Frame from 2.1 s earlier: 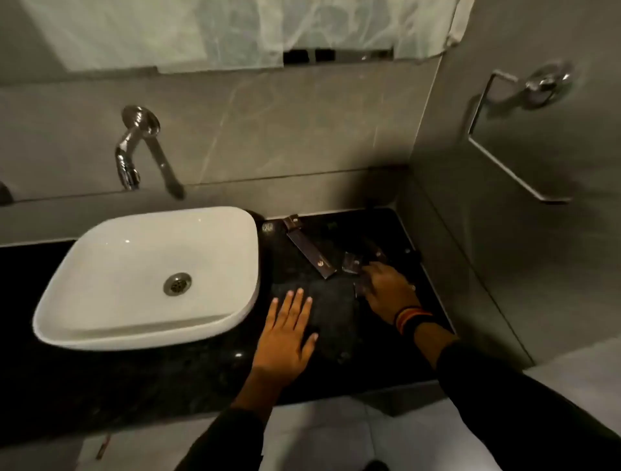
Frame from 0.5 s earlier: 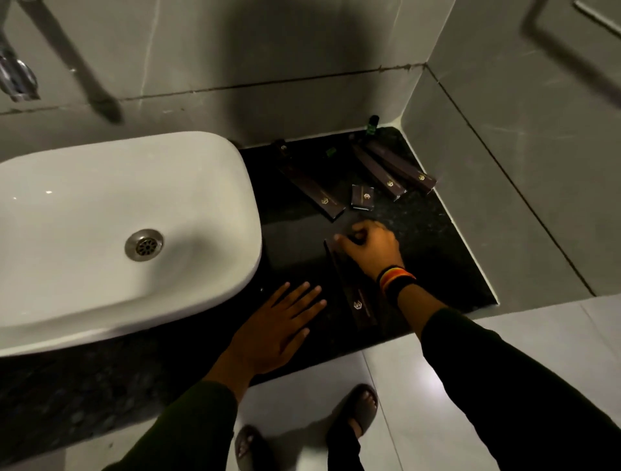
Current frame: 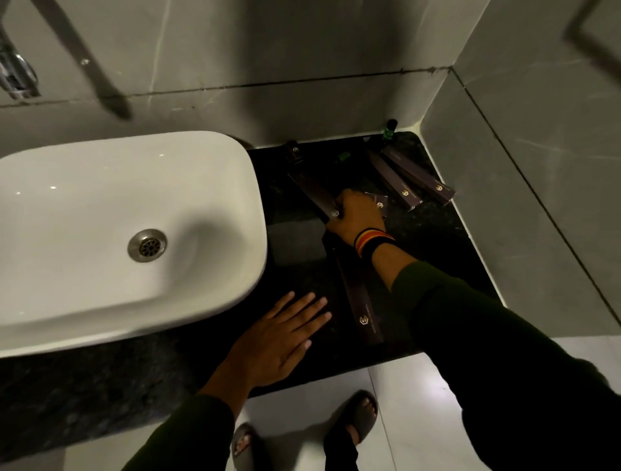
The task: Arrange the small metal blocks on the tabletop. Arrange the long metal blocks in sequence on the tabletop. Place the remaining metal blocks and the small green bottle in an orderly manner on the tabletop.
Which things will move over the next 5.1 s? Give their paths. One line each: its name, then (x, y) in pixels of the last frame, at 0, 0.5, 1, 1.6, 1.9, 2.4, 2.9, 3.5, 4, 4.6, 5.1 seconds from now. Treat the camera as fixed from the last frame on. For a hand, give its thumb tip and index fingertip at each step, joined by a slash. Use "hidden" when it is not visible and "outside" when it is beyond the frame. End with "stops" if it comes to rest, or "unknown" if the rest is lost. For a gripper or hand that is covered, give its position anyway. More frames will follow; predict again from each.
long brown box: (315, 195) (385, 274) (388, 285) stops
long brown box: (394, 180) (394, 180) (394, 180) (402, 195) (413, 265) (419, 284) stops
long brown box: (418, 174) (418, 174) (418, 174) (418, 174) (418, 174) (418, 174) (412, 174) (443, 265) (455, 285) stops
small square brown box: (379, 203) (379, 203) (379, 203) (379, 203) (379, 203) (379, 203) (379, 203) (379, 203) (376, 206) (350, 207) (331, 221)
right hand: (330, 224)/(341, 207) (391, 319)/(406, 303) (398, 255)/(409, 246) (410, 233)/(420, 220) (422, 313)/(436, 296) (443, 241)/(453, 231) (418, 197)/(431, 185) (447, 301)/(460, 292) (387, 219)/(395, 191) (344, 224)/(352, 191) (337, 242)/(326, 202)

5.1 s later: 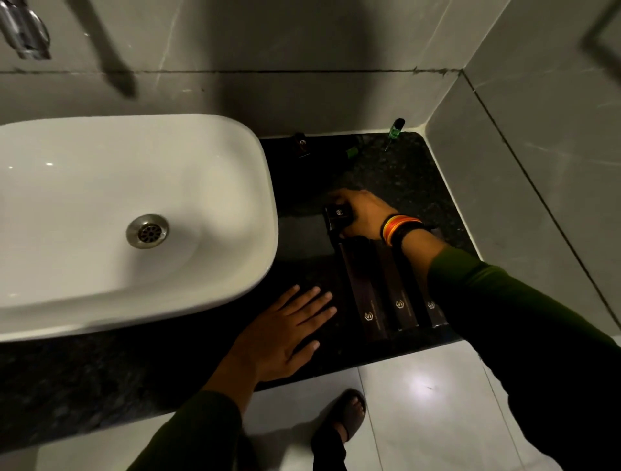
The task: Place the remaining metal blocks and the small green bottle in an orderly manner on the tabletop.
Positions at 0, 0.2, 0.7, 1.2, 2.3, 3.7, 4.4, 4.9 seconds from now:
small square brown box: (301, 146) (301, 146) (340, 173) (381, 202) (368, 213) stops
small green bottle: (353, 151) (353, 151) (353, 151) (353, 151) (397, 187) (395, 214) stops
small green bottle: (396, 129) (396, 129) (396, 129) (396, 129) (396, 129) (398, 132) (413, 149) (434, 178)
right hand: (344, 236)/(334, 196) (329, 194)/(334, 168) (293, 156)/(303, 136) (390, 221)/(379, 187) (392, 199)/(394, 182) (397, 138)/(397, 134) (407, 164)/(411, 146) (431, 182)/(434, 180)

